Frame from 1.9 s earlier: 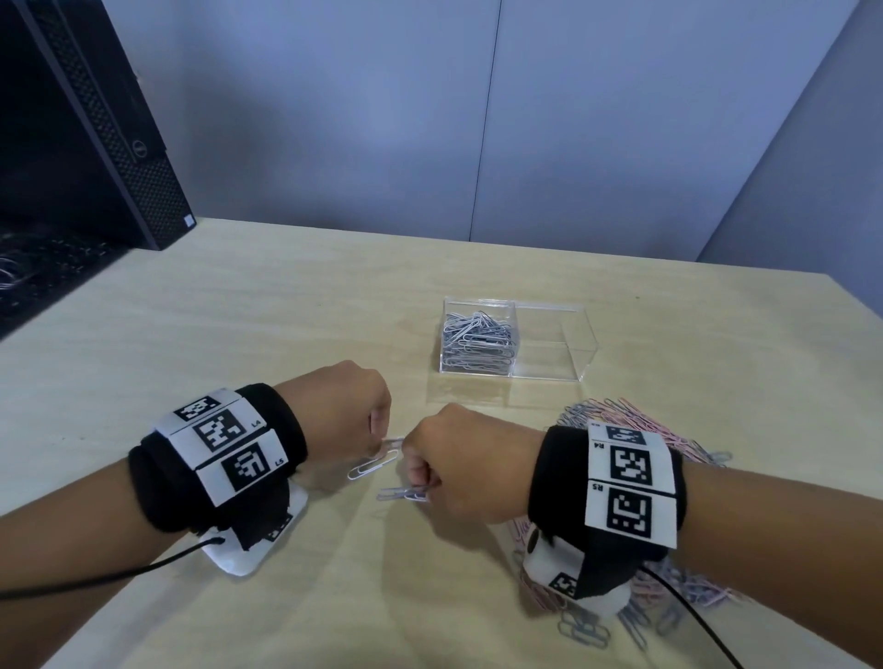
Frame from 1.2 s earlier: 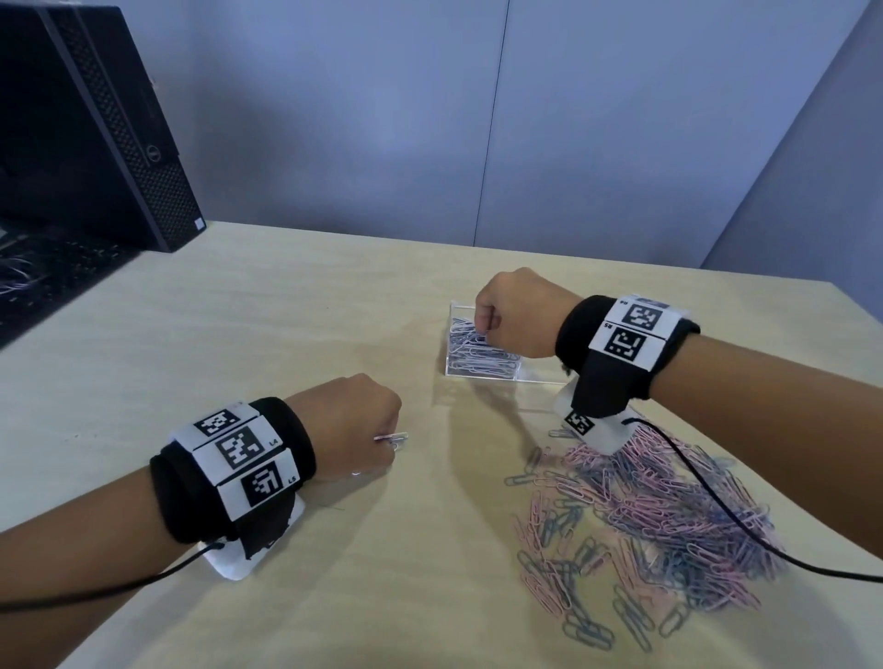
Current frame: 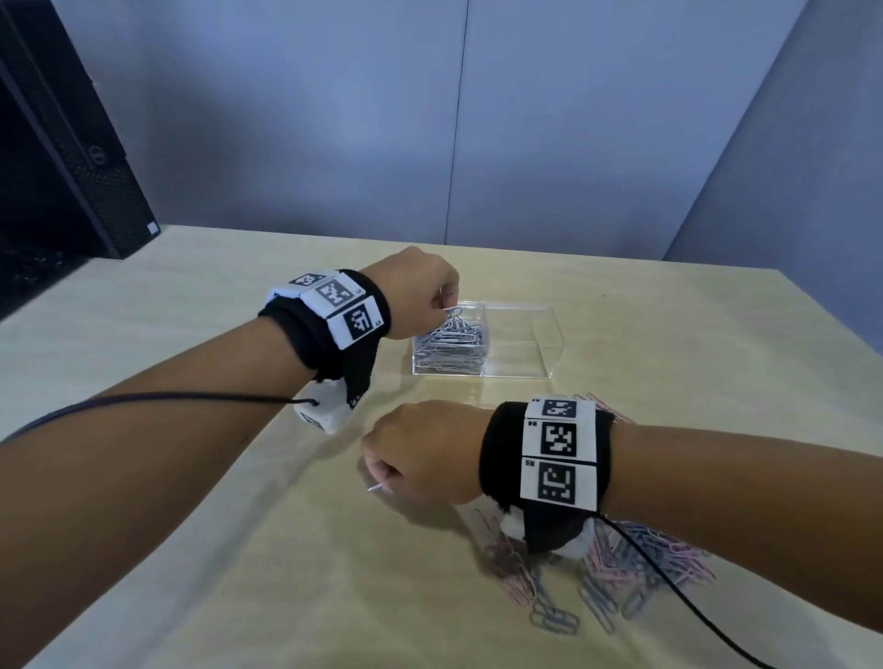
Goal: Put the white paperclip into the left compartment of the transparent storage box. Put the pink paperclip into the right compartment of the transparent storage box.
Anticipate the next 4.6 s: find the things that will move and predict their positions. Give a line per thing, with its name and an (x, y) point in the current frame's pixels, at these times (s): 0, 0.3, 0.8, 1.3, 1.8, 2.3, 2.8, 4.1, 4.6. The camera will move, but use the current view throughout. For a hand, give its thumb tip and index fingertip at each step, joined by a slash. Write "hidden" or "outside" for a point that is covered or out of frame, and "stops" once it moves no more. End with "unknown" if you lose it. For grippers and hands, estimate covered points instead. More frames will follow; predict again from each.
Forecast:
transparent storage box: (487, 341) (487, 341) (487, 341) (487, 341) (494, 338) (477, 357) (463, 368) (479, 363) (479, 363)
white paperclip: (377, 487) (411, 464) hidden hidden hidden hidden hidden hidden hidden
left hand: (445, 308)/(447, 310) (442, 329)/(446, 328) (423, 307)/(433, 317) (490, 439)/(491, 416) (531, 384)/(543, 338) (467, 358)/(484, 363) (446, 378)/(459, 386) (493, 455)/(492, 458) (491, 455)/(493, 454)
right hand: (392, 481)/(402, 492) (423, 456)/(420, 464) (471, 321)/(455, 328) (526, 359)/(505, 350) (631, 478)/(647, 458) (643, 460)/(625, 461) (632, 467)/(645, 452) (649, 444)/(657, 467) (497, 334)/(497, 348)

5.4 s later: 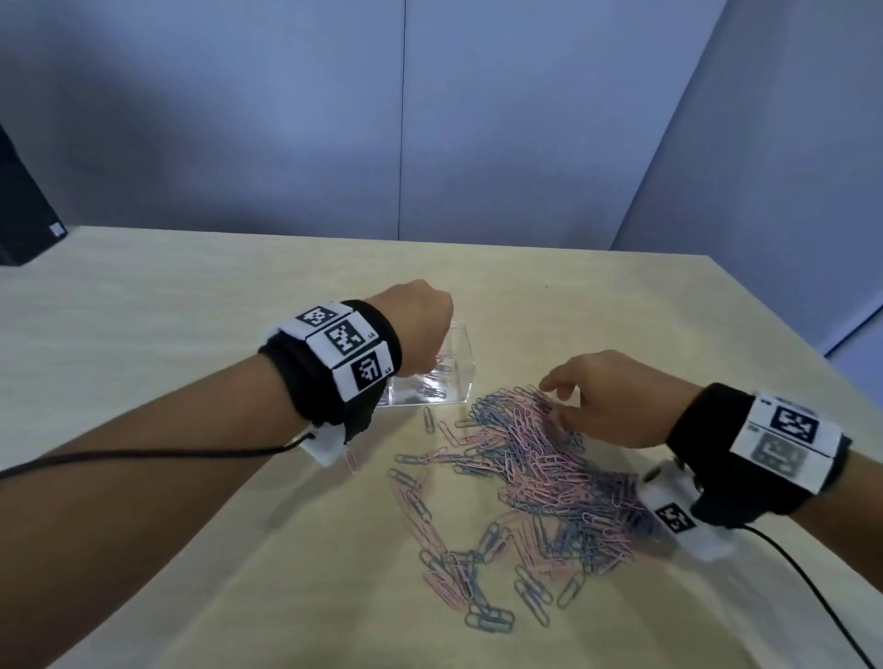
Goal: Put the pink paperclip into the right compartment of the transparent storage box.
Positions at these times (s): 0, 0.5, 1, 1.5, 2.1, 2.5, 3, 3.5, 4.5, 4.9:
bunch of mostly pink paperclips: hidden hidden (512, 457) (509, 456) (453, 331) (433, 378) (433, 378) hidden hidden hidden
bunch of pink and blue paperclips: hidden hidden (559, 470) (547, 466) (544, 464) (547, 468) (528, 386) (415, 359) hidden hidden
left hand: (428, 350)/(429, 349) (498, 466)/(511, 406) (512, 469)/(505, 446) (487, 444)/(482, 450) (447, 337)/(444, 331) (432, 361)/(438, 346) (372, 411)/(372, 397) (367, 484)/(359, 487) (500, 506)/(473, 419) (517, 564)/(520, 457)
right hand: (547, 409)/(538, 385) (498, 506)/(524, 465) (533, 500)/(554, 472) (549, 472)/(565, 478) (545, 471)/(576, 481) (544, 472)/(562, 475) (529, 394)/(541, 396) (423, 352)/(440, 356) (539, 461)/(482, 440) (645, 495)/(598, 431)

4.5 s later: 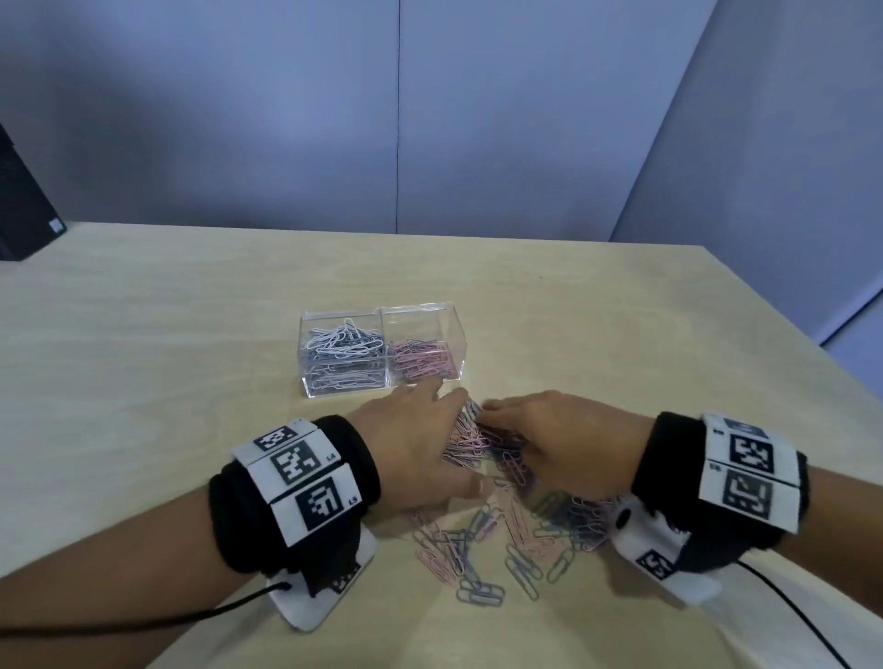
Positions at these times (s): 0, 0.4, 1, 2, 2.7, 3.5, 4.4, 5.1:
bunch of pink and blue paperclips: hidden hidden (492, 469) (468, 379) hidden hidden hidden hidden
bunch of pink and blue paperclips: hidden hidden (555, 474) (561, 476) (497, 375) (413, 336) hidden hidden
bunch of pink and blue paperclips: hidden hidden hidden hidden hidden hidden (479, 475) (479, 448)
bunch of pink and blue paperclips: hidden hidden hidden hidden hidden hidden (530, 459) (512, 442)
left hand: (492, 486)/(467, 404) (508, 541)/(513, 440) (510, 516)/(495, 451) (464, 378)/(466, 377) (432, 334)/(441, 320) (347, 382)/(371, 385) (503, 525)/(459, 459) (473, 450)/(472, 446)
right hand: (531, 443)/(476, 424) (635, 475)/(589, 414) (548, 498)/(560, 484) (553, 477)/(568, 483) (498, 386)/(501, 385) (421, 331)/(429, 333) (526, 505)/(516, 455) (509, 446)/(509, 449)

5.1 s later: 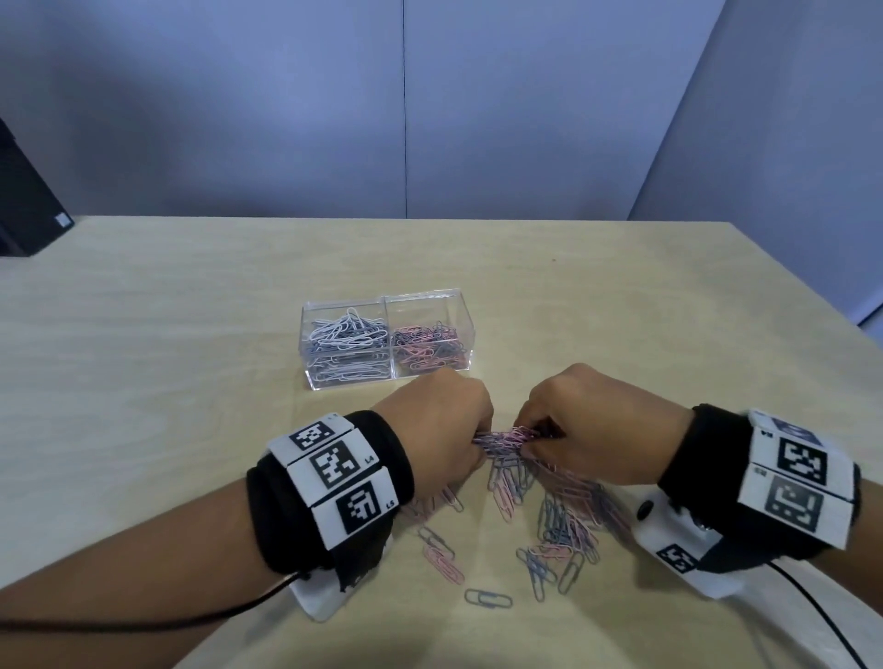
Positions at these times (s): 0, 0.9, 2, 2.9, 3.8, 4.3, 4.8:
bunch of pink and blue paperclips: (488, 441) (442, 316) hidden hidden hidden hidden hidden
bunch of pink and blue paperclips: (523, 436) (521, 428) (414, 323) hidden hidden hidden hidden
left hand: (481, 445)/(481, 440) (431, 301)/(434, 299) (412, 441)/(400, 443) (449, 449)/(469, 429) (514, 485)/(529, 450) (453, 521)/(463, 472) (449, 465)/(478, 421)
right hand: (520, 439)/(520, 442) (514, 430)/(521, 436) (426, 311)/(441, 309) (664, 465)/(644, 467) (565, 504)/(519, 446) (613, 506)/(593, 470) (589, 501)/(557, 487)

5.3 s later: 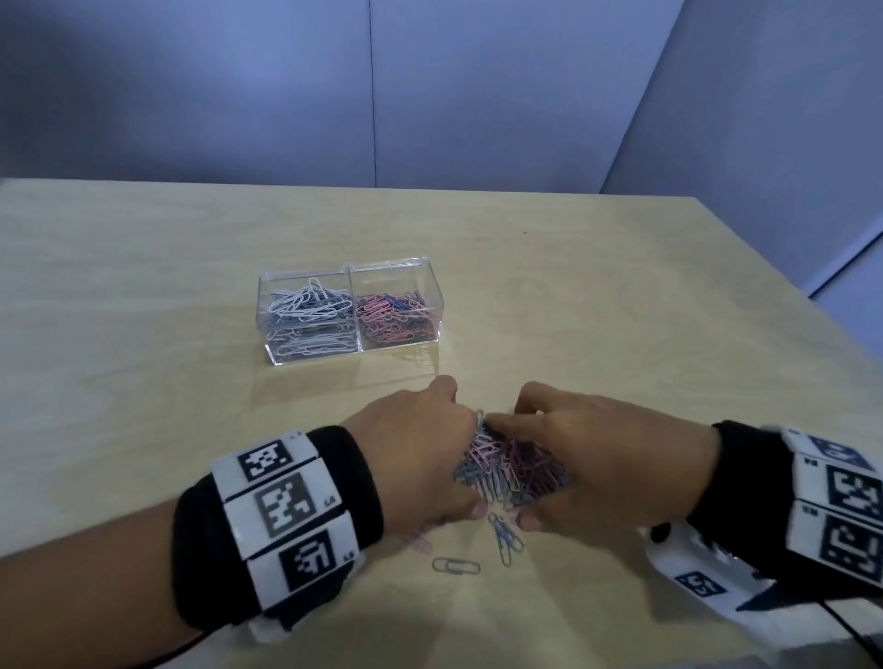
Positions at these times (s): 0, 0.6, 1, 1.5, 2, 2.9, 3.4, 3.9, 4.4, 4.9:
bunch of pink and blue paperclips: (479, 462) (469, 421) (446, 367) (420, 307) hidden hidden hidden hidden hidden hidden
bunch of pink and blue paperclips: (531, 466) (503, 423) (500, 419) (496, 420) (453, 321) hidden hidden hidden hidden hidden
bunch of pink and blue paperclips: hidden hidden hidden hidden hidden (393, 455) (406, 456) (449, 444) (442, 438) (430, 371)
bunch of pink and blue paperclips: hidden hidden hidden hidden hidden (551, 461) (535, 459) (488, 450) (481, 436) (482, 432)
left hand: (492, 504)/(467, 442) (458, 415)/(453, 423) (423, 309)/(428, 311) (417, 286)/(400, 286) (374, 335)/(365, 262) (379, 340)/(393, 258) (406, 465)/(415, 427) (462, 489)/(475, 412) (398, 452)/(429, 444) (404, 335)/(432, 343)
right hand: (513, 519)/(478, 424) (500, 427)/(509, 433) (499, 423)/(506, 427) (497, 423)/(502, 430) (458, 334)/(461, 331) (506, 370)/(487, 345) (546, 464)/(554, 466) (472, 493)/(525, 469) (513, 439)/(521, 453) (509, 431)/(517, 448)

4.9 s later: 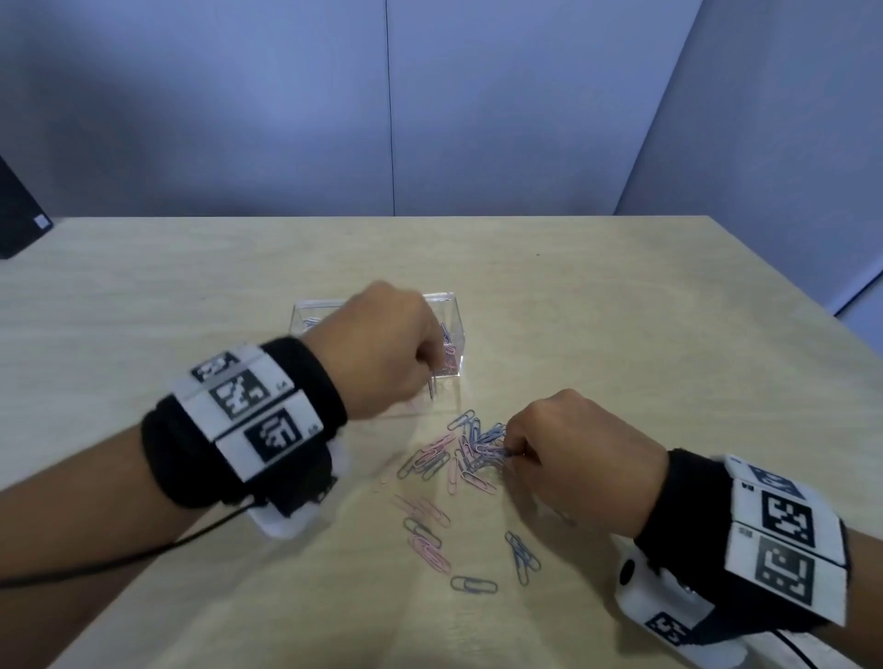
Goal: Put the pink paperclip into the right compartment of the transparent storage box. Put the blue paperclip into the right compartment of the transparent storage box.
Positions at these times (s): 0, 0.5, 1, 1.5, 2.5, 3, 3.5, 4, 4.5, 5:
bunch of pink and blue paperclips: (446, 393) (436, 334) hidden hidden hidden hidden hidden hidden hidden hidden
bunch of pink and blue paperclips: (497, 452) (489, 452) (456, 317) (407, 337) hidden hidden hidden hidden hidden hidden
bunch of pink and blue paperclips: hidden hidden (451, 453) (451, 453) (458, 469) (459, 491) (488, 512) (487, 499) (481, 477) (474, 421)
left hand: (420, 358)/(447, 366) (418, 318)/(434, 327) (367, 309)/(387, 313) (391, 504)/(409, 455) (434, 475)/(456, 456) (415, 553)/(434, 461) (474, 540)/(486, 476) (478, 507)/(456, 494) (471, 482)/(472, 485) (458, 428)/(464, 433)
right hand: (523, 451)/(532, 469) (516, 450)/(515, 464) (457, 313)/(463, 327) (415, 319)/(417, 321) (509, 440)/(459, 453) (487, 488)/(445, 485) (570, 540)/(567, 519) (469, 529)/(496, 503) (478, 487)/(476, 476) (476, 437)/(476, 443)

